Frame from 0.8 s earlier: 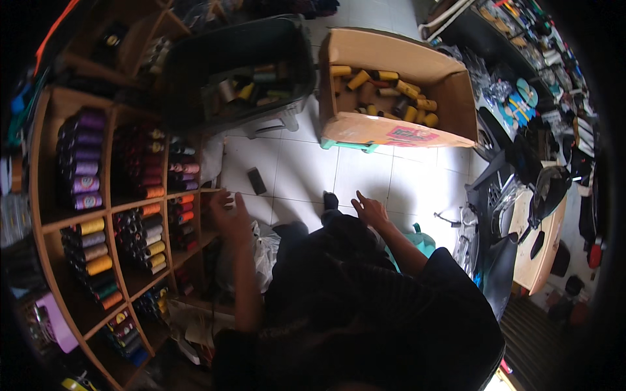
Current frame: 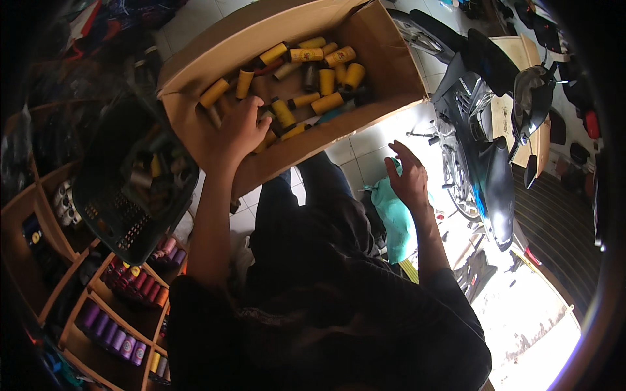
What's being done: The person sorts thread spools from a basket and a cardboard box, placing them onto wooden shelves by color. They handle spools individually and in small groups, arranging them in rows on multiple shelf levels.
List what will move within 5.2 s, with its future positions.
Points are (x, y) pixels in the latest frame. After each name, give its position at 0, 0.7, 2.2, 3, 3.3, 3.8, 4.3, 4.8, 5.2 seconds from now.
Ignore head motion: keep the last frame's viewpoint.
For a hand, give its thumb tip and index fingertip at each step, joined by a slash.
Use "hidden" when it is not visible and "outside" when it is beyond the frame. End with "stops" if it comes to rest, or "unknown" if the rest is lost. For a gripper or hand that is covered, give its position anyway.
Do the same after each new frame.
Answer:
yellow thread spool with label: (306, 55) (306, 55) (306, 55) (306, 55) (306, 55) (300, 56) (298, 68) (241, 163) (278, 331)
left hand: (267, 119)/(260, 106) (267, 149)/(249, 135) (262, 123)/(242, 122) (257, 148)/(245, 134) (258, 143)/(245, 132) (254, 140)/(239, 129) (272, 121)/(255, 113) (272, 262)/(254, 258) (289, 311)/(266, 322)
right hand: (389, 161)/(393, 146) (344, 88)/(345, 85) (330, 110)/(333, 97) (337, 83)/(336, 77) (345, 69)/(339, 54) (317, 69)/(314, 52) (314, 74)/(313, 55) (263, 145)/(248, 117) (283, 303)/(258, 303)

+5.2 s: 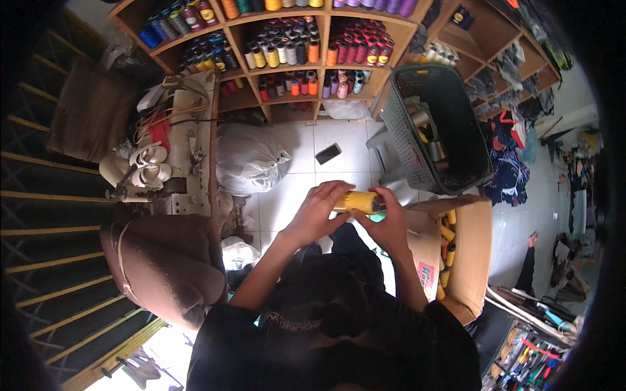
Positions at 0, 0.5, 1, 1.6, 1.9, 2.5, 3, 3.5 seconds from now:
yellow thread spool with label: (358, 201) (293, 139) (161, 64) (156, 39) stops
left hand: (347, 215)/(351, 185) (294, 160)/(285, 137) (173, 64)/(162, 65) (163, 43)/(151, 44) (164, 46)/(153, 46) (194, 46)/(150, 52) stops
right hand: (356, 212)/(373, 191) (295, 155)/(302, 127) (266, 105)/(269, 89) (246, 86)/(249, 76) (239, 75)/(246, 65) (197, 42)/(218, 23) (186, 36)/(211, 15) (191, 40)/(210, 19)

